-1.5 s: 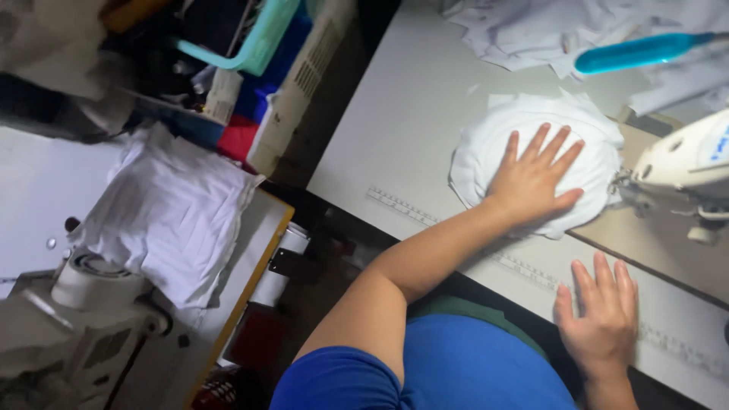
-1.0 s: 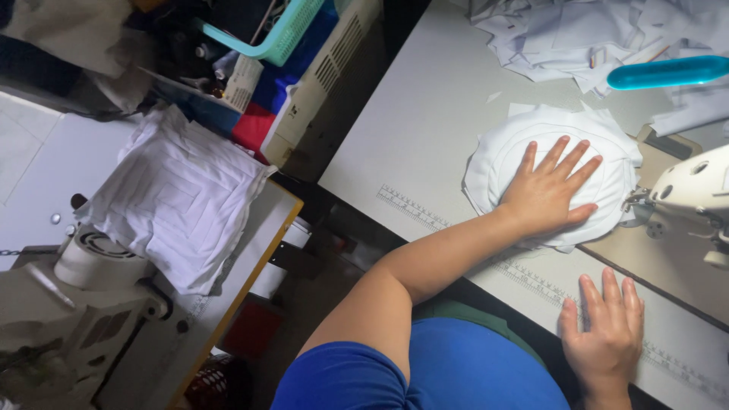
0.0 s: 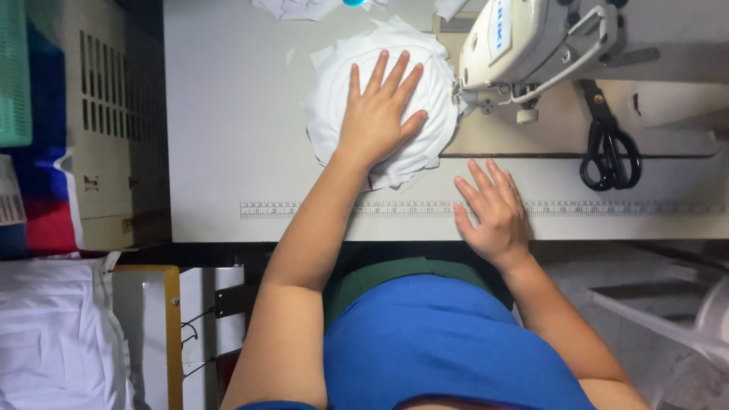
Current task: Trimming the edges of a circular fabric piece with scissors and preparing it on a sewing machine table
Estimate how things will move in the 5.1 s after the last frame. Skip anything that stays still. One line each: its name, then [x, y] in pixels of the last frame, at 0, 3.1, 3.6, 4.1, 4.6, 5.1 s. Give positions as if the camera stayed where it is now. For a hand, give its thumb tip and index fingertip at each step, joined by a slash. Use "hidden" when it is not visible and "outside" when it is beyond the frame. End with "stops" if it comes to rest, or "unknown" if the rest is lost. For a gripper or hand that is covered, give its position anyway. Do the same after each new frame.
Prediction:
round white stitched fabric piece: [382, 105] [390, 88] [388, 91] [339, 140] [314, 148] [311, 146]
black tailor's scissors: [606, 134] [606, 134] [606, 134] [606, 134] [598, 131] [481, 233]
left hand: [425, 113]/[419, 65] [435, 112]/[427, 63] [439, 120]/[433, 67] [392, 158]/[377, 108] [381, 131]/[376, 99] [379, 134]/[374, 123]

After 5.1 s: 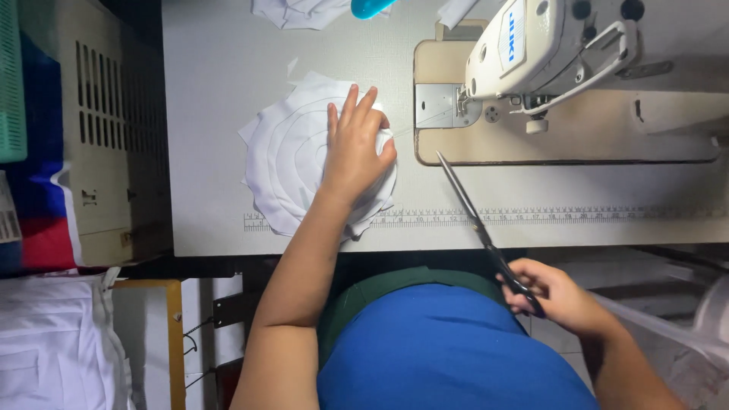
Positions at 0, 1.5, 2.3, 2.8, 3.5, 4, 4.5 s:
black tailor's scissors: [487, 239] [571, 215] [599, 153] [599, 146] stops
left hand: [387, 143]/[382, 133] [393, 139]/[391, 108] [428, 166]/[448, 134] [452, 124]/[447, 122] [428, 118]/[422, 124] [430, 144]/[424, 145] [412, 109]/[408, 111]
right hand: [511, 300]/[503, 280] [579, 264]/[578, 243] [597, 192]/[609, 181] [596, 185]/[609, 169] stops

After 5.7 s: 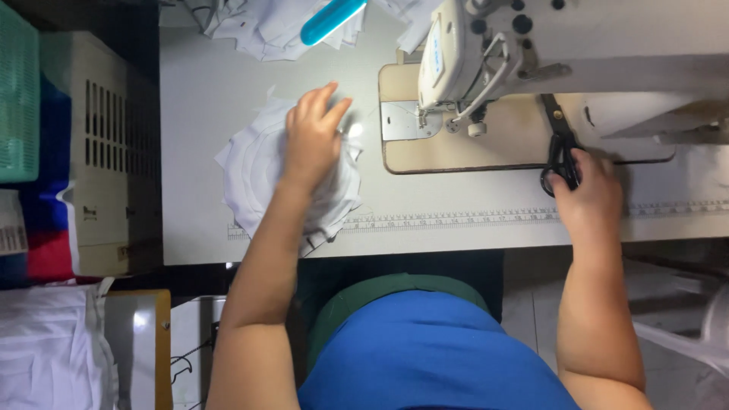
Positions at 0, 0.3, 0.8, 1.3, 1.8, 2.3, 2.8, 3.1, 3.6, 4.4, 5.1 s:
round white stitched fabric piece: [289, 173] [295, 188] [301, 192] [302, 188] [298, 181] stops
black tailor's scissors: [560, 138] [557, 143] [557, 143] [557, 143] [557, 143] [556, 142] [574, 167] [495, 225] [438, 196] [456, 187] [524, 194]
left hand: [329, 135]/[348, 104] [303, 173]/[288, 140] [318, 183]/[286, 147] [327, 180]/[309, 143] [336, 172]/[329, 146] [357, 169]/[354, 167] [347, 153]/[348, 154] [345, 149]/[346, 151] [347, 150]/[348, 154] [302, 196]/[301, 201] [245, 214]/[258, 200]
right hand: [556, 175]/[575, 152] [466, 192]/[463, 178] [349, 188]/[347, 153] [379, 166]/[373, 136] [383, 180]/[384, 171] [556, 177]/[569, 155] [577, 201]/[585, 188] [520, 279]/[523, 234] [473, 238]/[471, 203] [492, 229]/[489, 199] [552, 240]/[557, 210]

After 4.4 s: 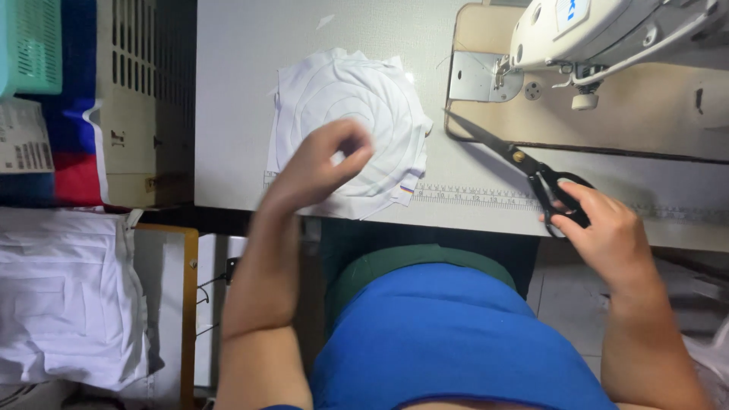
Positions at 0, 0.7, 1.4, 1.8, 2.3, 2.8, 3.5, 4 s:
round white stitched fabric piece: [347, 131] [347, 131] [347, 131] [350, 134] [334, 102] [333, 111] [364, 147] [373, 157]
black tailor's scissors: [530, 166] [602, 184] [577, 172] [599, 179] [657, 155] [657, 123] [671, 143] [671, 143]
left hand: [367, 156]/[365, 162] [294, 166]/[311, 151] [279, 257]/[267, 267] [355, 176]/[373, 153] [349, 123]/[345, 81] [360, 136]/[354, 94] [429, 145]/[420, 99] [465, 107]/[479, 62]
right hand: [558, 218]/[564, 186] [619, 240]/[636, 208] [594, 223]/[614, 190] [617, 231]/[637, 201] [645, 210]/[668, 189] [650, 173]/[670, 149] [586, 176]/[597, 153] [433, 229]/[422, 201]

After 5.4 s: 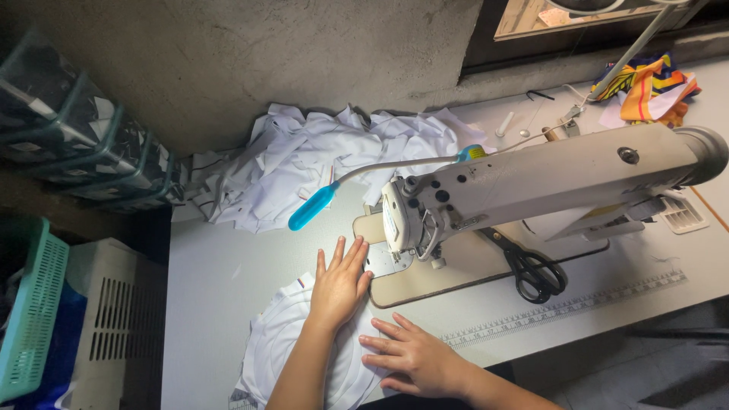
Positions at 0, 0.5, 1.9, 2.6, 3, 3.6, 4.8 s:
round white stitched fabric piece: [310, 347] [310, 347] [310, 347] [310, 347] [310, 347] [310, 347] [330, 350]
right hand: [381, 383]/[365, 362] [380, 383]/[365, 361] [381, 388]/[365, 361] [380, 387]/[365, 363] [380, 385]/[365, 361] [380, 385]/[365, 360] [396, 386]/[383, 365]

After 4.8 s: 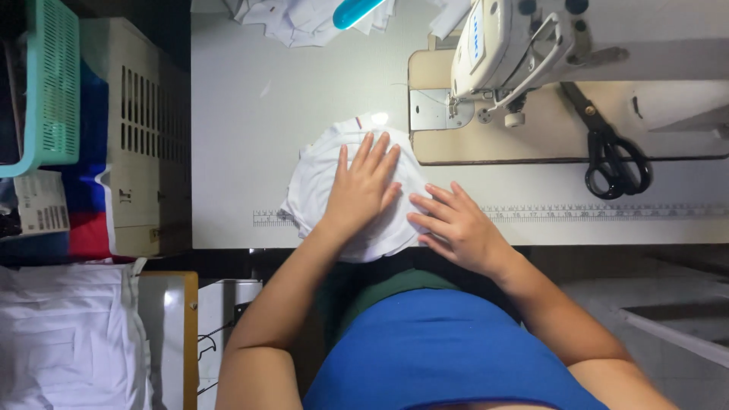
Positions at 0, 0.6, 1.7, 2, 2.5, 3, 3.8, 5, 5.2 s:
round white stitched fabric piece: [357, 189] [361, 207] [402, 154] [394, 138] [386, 118] [385, 122] [385, 121] [384, 110] [384, 111]
left hand: [398, 182]/[398, 148] [366, 150]/[361, 149] [436, 137]/[442, 100] [432, 128]/[446, 93] [425, 115]/[447, 90] [423, 118]/[433, 75] [383, 130]/[386, 92] [378, 120]/[384, 80] [378, 120]/[383, 80]
right hand: [417, 238]/[409, 217] [427, 198]/[435, 170] [452, 151]/[457, 121] [446, 153]/[455, 119] [443, 155]/[455, 122] [436, 163]/[447, 128] [398, 223]/[410, 171] [383, 227]/[393, 170] [382, 227]/[392, 170]

